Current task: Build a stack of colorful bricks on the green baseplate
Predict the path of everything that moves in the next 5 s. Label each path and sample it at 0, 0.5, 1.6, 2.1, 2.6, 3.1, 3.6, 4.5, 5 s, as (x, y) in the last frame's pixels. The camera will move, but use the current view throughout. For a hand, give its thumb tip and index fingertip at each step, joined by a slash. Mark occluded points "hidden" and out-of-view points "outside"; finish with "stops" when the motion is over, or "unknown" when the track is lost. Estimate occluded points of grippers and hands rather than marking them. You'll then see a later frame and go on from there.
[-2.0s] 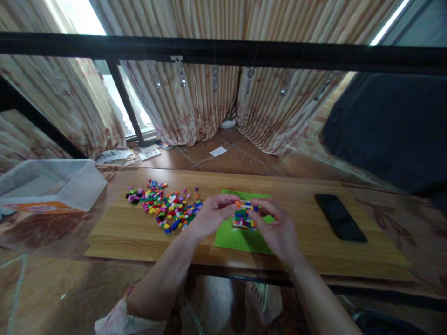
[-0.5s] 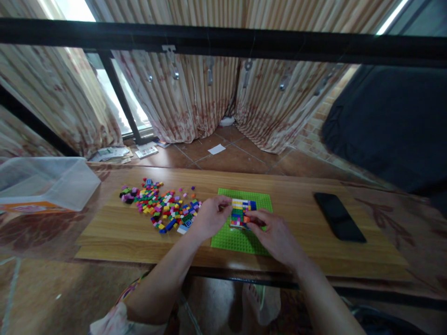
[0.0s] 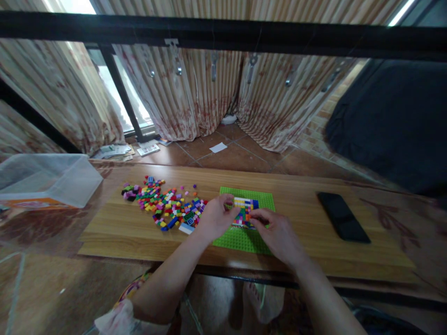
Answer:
small orange brick: hidden hidden hidden hidden (201, 219) (220, 207) (228, 205) (250, 211) (247, 211)
left hand: (238, 209)/(237, 201) (244, 215)/(236, 200) (200, 186)/(199, 181) (198, 188)/(198, 183) (200, 191)/(201, 186) (223, 202)/(222, 199) (233, 203)/(231, 202) (236, 211)/(238, 211) (235, 212)/(237, 213)
right hand: (251, 218)/(246, 218) (250, 218)/(246, 216) (226, 218)/(222, 219) (206, 230)/(200, 227) (206, 224)/(199, 220) (223, 208)/(221, 207) (231, 207)/(227, 206) (250, 212)/(248, 212) (251, 212)/(247, 213)

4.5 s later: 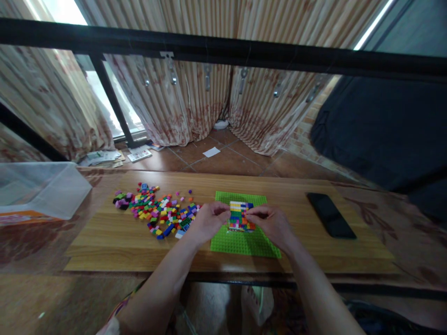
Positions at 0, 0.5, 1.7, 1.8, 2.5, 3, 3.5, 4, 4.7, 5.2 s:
left hand: (233, 215)/(234, 215) (232, 216)/(233, 217) (229, 216)/(232, 216) (229, 216)/(232, 217) (230, 218)/(234, 219) (230, 218)/(234, 221) (230, 218)/(233, 220) (221, 209)/(223, 209) (198, 197)/(200, 195) (200, 200)/(203, 197)
right hand: (246, 215)/(244, 215) (247, 216)/(244, 216) (247, 213)/(248, 214) (247, 213)/(249, 215) (249, 217)/(245, 221) (248, 215)/(246, 222) (247, 215)/(245, 221) (255, 209)/(252, 213) (214, 230)/(210, 229) (210, 229)/(209, 231)

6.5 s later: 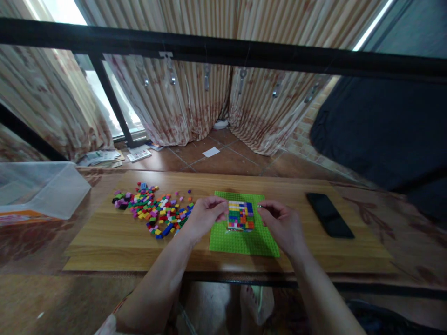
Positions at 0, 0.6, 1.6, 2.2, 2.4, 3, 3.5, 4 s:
small green brick: (259, 207) (248, 215) (246, 215) (249, 215) (248, 220) (248, 220) hidden hidden
left hand: (231, 204)/(230, 209) (231, 210)/(231, 211) (232, 215)/(234, 216) (231, 216)/(233, 215) (226, 208)/(227, 208) (200, 193)/(200, 192) (200, 196)/(201, 194) (206, 200)/(207, 200)
right hand: (257, 208)/(255, 208) (252, 216)/(248, 216) (245, 216)/(250, 216) (250, 214)/(256, 215) (259, 205)/(265, 207) (215, 226)/(209, 226) (214, 224)/(210, 225) (214, 219)/(210, 222)

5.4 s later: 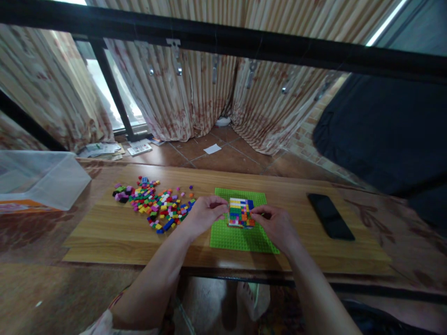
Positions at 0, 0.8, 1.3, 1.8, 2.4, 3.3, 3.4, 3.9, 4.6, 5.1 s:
small toy brick: hidden hidden hidden hidden hidden hidden hidden (200, 227) (255, 208) (246, 210)
left hand: (230, 209)/(230, 209) (228, 209)/(228, 208) (227, 209)/(228, 208) (228, 212)/(229, 208) (228, 217)/(230, 203) (200, 190)/(201, 184) (200, 191)/(201, 185) (200, 192)/(202, 187) (211, 198)/(214, 195) (213, 199)/(215, 196)
right hand: (252, 213)/(250, 215) (252, 211)/(253, 210) (251, 212)/(253, 211) (248, 209)/(247, 211) (246, 207)/(245, 213) (203, 232)/(196, 234) (202, 232)/(196, 232) (201, 229)/(199, 232) (255, 208)/(253, 208) (248, 210)/(247, 210)

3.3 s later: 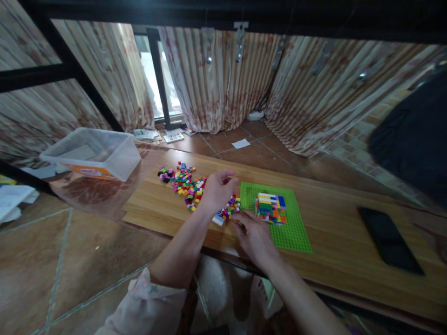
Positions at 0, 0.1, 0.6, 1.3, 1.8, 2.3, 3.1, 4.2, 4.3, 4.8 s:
small toy brick: hidden hidden (231, 216) (292, 208) (282, 209) (288, 207) (282, 209) hidden hidden hidden
left hand: (237, 181)/(236, 175) (236, 181)/(237, 176) (236, 183)/(237, 177) (247, 190)/(249, 188) (248, 191)/(250, 189) (247, 192)/(249, 189) (260, 208)/(261, 200) (236, 181)/(238, 177) stops
right hand: (236, 221)/(228, 221) (234, 221)/(227, 220) (232, 218)/(229, 220) (293, 209)/(290, 208) (285, 209)/(282, 209) (287, 208)/(284, 207) (283, 208)/(285, 208) (246, 213)/(238, 211) (241, 214)/(233, 213) (232, 215)/(226, 209)

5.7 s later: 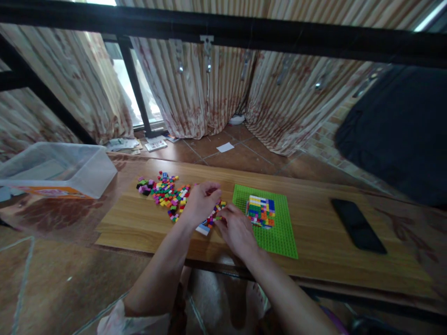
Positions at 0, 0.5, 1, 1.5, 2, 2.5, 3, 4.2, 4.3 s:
small pink brick: (219, 217) (251, 202) (280, 215) (271, 213) stops
left hand: (222, 192)/(224, 188) (228, 196)/(230, 195) (242, 206)/(246, 204) (244, 207)/(248, 207) (244, 208)/(248, 210) (247, 211)/(250, 212) (244, 208)/(248, 209) (219, 192)/(223, 189) (219, 193)/(223, 190)
right hand: (217, 221)/(214, 220) (252, 206)/(247, 205) (280, 214)/(279, 213) (272, 215)/(270, 213) (270, 214)/(271, 213) (269, 214)/(271, 214) (293, 202)/(295, 203) (224, 220)/(218, 221) (224, 220)/(218, 221)

